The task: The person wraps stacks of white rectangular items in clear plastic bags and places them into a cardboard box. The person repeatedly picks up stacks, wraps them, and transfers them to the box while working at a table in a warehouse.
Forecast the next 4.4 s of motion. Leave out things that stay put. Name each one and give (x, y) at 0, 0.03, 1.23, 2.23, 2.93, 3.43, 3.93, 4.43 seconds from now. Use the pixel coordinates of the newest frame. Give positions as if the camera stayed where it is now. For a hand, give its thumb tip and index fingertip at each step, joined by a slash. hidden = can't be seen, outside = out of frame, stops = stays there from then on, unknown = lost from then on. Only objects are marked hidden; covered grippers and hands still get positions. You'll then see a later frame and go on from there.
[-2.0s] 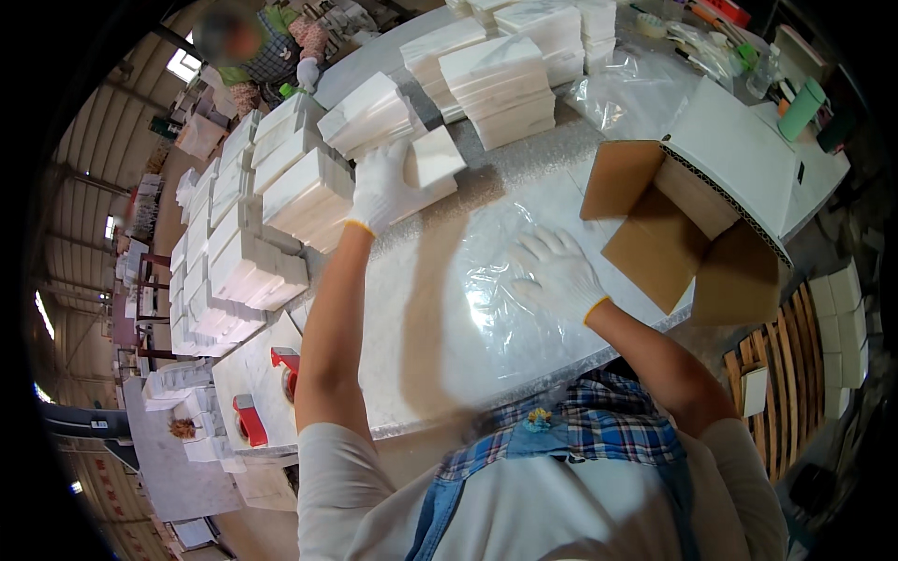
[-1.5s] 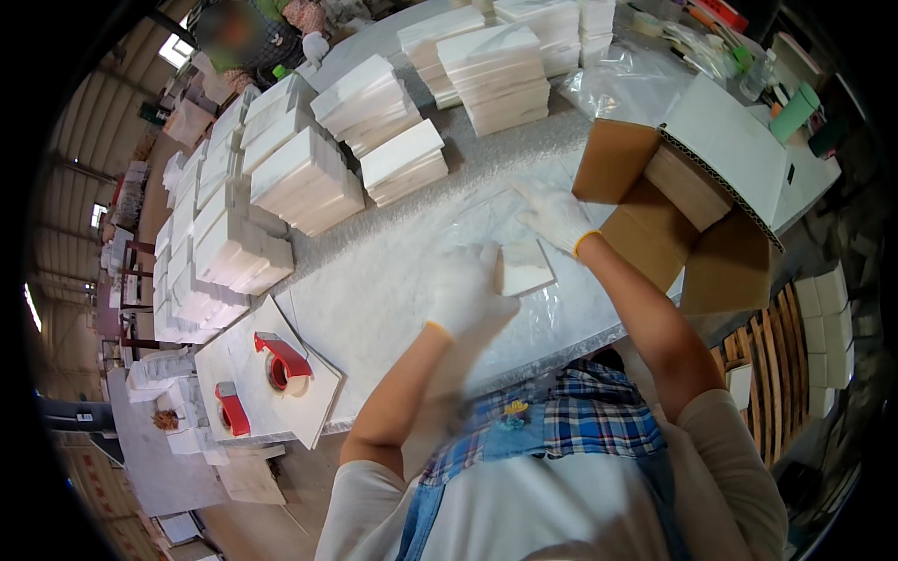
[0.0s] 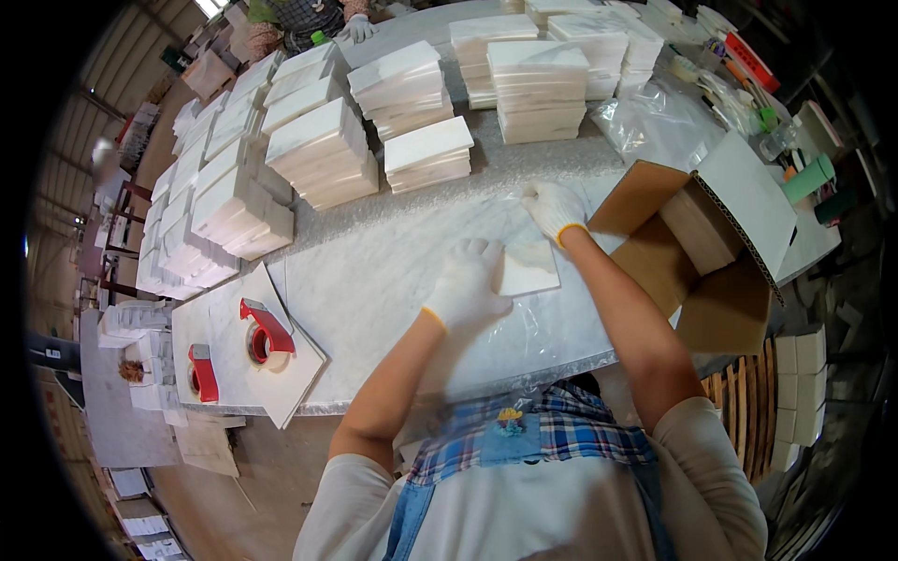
clear plastic wrapping sheet: (511, 273) (511, 273) (507, 311) (518, 303) (514, 297) (512, 293) (513, 297) (515, 304)
white marble tile: (428, 143) (428, 143) (428, 143) (428, 143) (428, 143) (439, 140) (437, 143) (471, 175)
left hand: (504, 294)/(499, 250) (503, 294)/(499, 250) (467, 290)/(474, 282) (501, 304)/(497, 260) (496, 275)/(498, 234) (431, 168)/(437, 121) (435, 168)/(429, 130) (485, 208)/(457, 172)
right hand: (528, 201)/(528, 195) (528, 201)/(528, 196) (546, 284)/(537, 277) (553, 304)/(543, 294) (551, 315)/(545, 298) stops

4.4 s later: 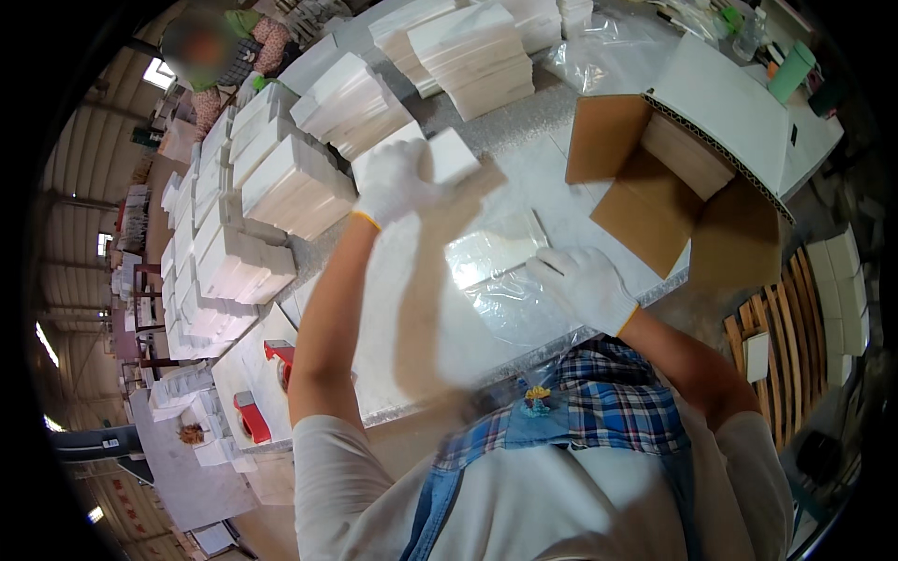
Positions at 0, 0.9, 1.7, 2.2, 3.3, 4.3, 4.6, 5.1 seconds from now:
clear plastic wrapping sheet: (508, 280) (529, 296) (510, 330) (489, 209) (484, 211) (489, 238) stops
white marble tile: (428, 165) (505, 237) (510, 284) stops
left hand: (458, 191)/(422, 165) (519, 268)/(491, 212) (490, 294)/(484, 280) (453, 227)/(459, 229) (438, 209)/(441, 213) (448, 239)/(450, 246) (448, 238)/(448, 248) (404, 175)/(377, 146)
right hand: (552, 283)/(540, 268) (573, 343)/(571, 335) (574, 326)/(573, 344) (531, 207)/(543, 165) (507, 189)/(508, 184) (520, 225)/(523, 215) (522, 221)/(524, 207) (521, 221)/(522, 202)

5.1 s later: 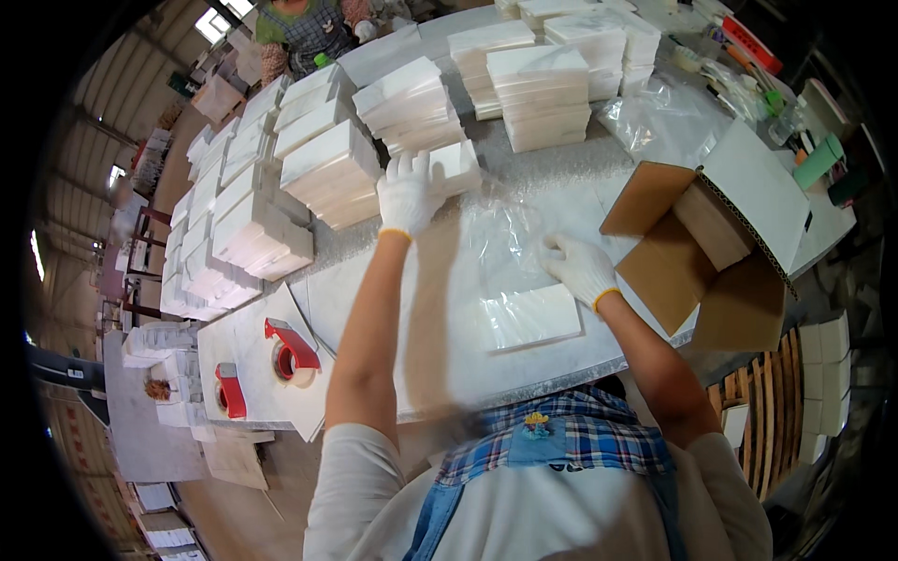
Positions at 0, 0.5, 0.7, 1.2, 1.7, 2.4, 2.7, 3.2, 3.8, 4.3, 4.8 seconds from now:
clear plastic wrapping sheet: (516, 269) (516, 270) (515, 272) (514, 280) (513, 260) (502, 253) (497, 254) (507, 242) (530, 343) (534, 347) (532, 338)
white marble tile: (438, 165) (439, 166) (444, 175) (398, 217) (534, 308) (530, 315) stops
left hand: (445, 190)/(425, 156) (438, 193)/(422, 168) (444, 206)/(419, 196) (403, 240)/(385, 233) (516, 339)/(511, 278) (518, 307)/(484, 253) (478, 259)/(446, 236) (489, 208)/(495, 188) (508, 379)/(505, 360) (512, 424)/(519, 417) (495, 370)/(477, 375)
right hand: (548, 259)/(552, 242) (545, 262)/(551, 245) (546, 261)/(550, 243) (543, 256)/(549, 240) (543, 255)/(544, 237) (525, 256)/(535, 235) (497, 219)/(499, 209) (516, 178)/(509, 167) (607, 339)/(598, 328) (579, 420)/(582, 415) (574, 408)/(579, 407)

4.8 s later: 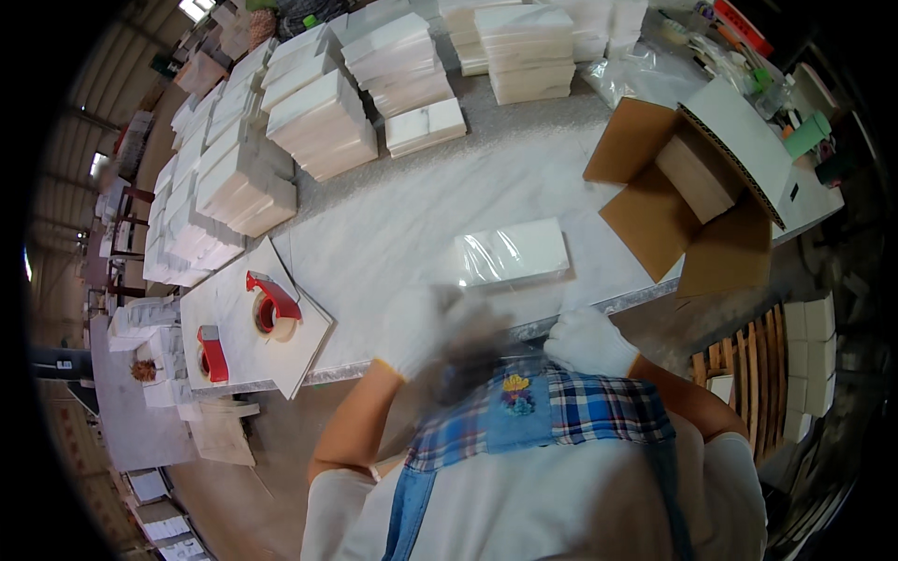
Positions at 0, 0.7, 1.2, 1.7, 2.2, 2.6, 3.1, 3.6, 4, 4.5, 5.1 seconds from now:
clear plastic wrapping sheet: (515, 283) (514, 286) (515, 285) (515, 280) (514, 284) (508, 278) (528, 302) (527, 320) (507, 256) (503, 226) (508, 228)
white marble tile: (424, 122) (424, 122) (424, 122) (428, 122) (429, 127) (465, 165) (521, 242) (516, 248) stops
left hand: (478, 311)/(459, 318) (463, 279)/(457, 275) (435, 257)/(432, 256) (427, 156)/(418, 134) (425, 153)/(420, 114) (462, 193)/(449, 154) (512, 271)/(509, 219) (493, 261)/(477, 193) (455, 302)/(458, 224) (464, 205)/(467, 206) (481, 211)/(467, 203)
right hand: (559, 355)/(565, 355) (581, 359)/(582, 360) (580, 358)/(581, 357) (569, 345)/(572, 346) (564, 348)/(567, 348) (563, 346)/(566, 346) (565, 346)/(570, 347) (580, 353)/(579, 346) (563, 225)/(561, 220) (530, 167)/(526, 175) (535, 173)/(530, 170)

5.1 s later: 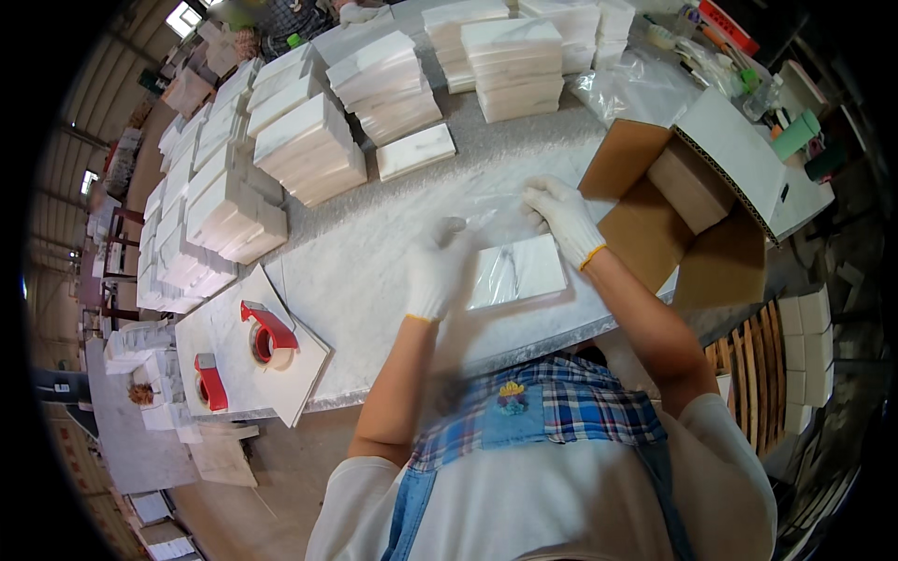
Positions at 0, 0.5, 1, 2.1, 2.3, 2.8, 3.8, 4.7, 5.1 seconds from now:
clear plastic wrapping sheet: (502, 250) (500, 249) (500, 260) (518, 264) (519, 259) (491, 214) (502, 279) (522, 271) (519, 270)
white marble tile: (415, 149) (415, 149) (421, 147) (514, 251) (518, 258) (510, 264) stops
left hand: (475, 235)/(461, 226) (458, 224)/(462, 227) (421, 177)/(409, 150) (494, 287)/(490, 229) (501, 295)/(496, 236) (472, 226)/(420, 187) (441, 301)/(439, 272) (490, 304)/(498, 241) (493, 293)/(494, 246)
right hand: (528, 193)/(522, 189) (519, 203)/(519, 185) (524, 226)/(523, 201) (518, 221)/(514, 201) (515, 222)/(512, 204) (523, 190)/(516, 165) (571, 289)/(557, 285) (566, 297)/(560, 284) (568, 295)/(563, 279)

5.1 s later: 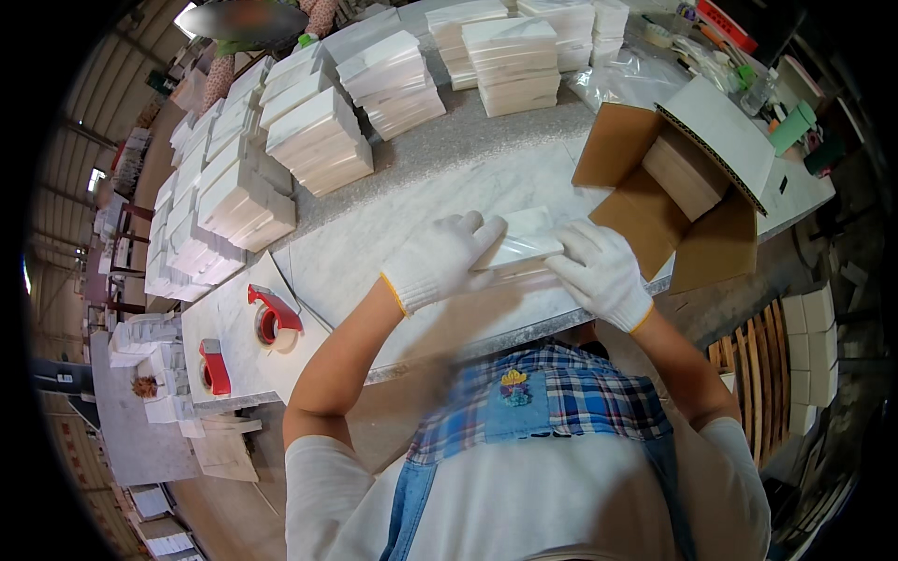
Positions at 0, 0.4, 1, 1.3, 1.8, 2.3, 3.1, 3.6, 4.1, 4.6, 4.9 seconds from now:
clear plastic wrapping sheet: (516, 250) (516, 252) (500, 249) (504, 261) (508, 262) (506, 251) (523, 249) (517, 243) (408, 285) (427, 267) (408, 269)
white marble tile: (508, 238) (508, 238) (500, 247) (504, 260) (507, 270) (507, 258) (524, 256) (515, 250) (404, 289) (426, 275) (412, 277)
left hand: (491, 273)/(492, 229) (489, 286)/(499, 229) (472, 246)/(460, 254) (481, 268)/(470, 264) (488, 291)/(451, 242) (464, 233)/(471, 223) (525, 295)/(498, 208) (515, 292)/(491, 200) (442, 299)/(399, 240) (445, 311)/(438, 271) (431, 320)/(410, 272)
right hand: (563, 273)/(558, 258) (575, 275)/(575, 256) (529, 232)/(542, 219) (537, 256)/(548, 222) (540, 286)/(548, 208) (555, 241)/(558, 205) (541, 294)/(565, 207) (534, 286)/(539, 192) (419, 303)/(374, 239) (456, 315)/(436, 213) (439, 319)/(418, 213)

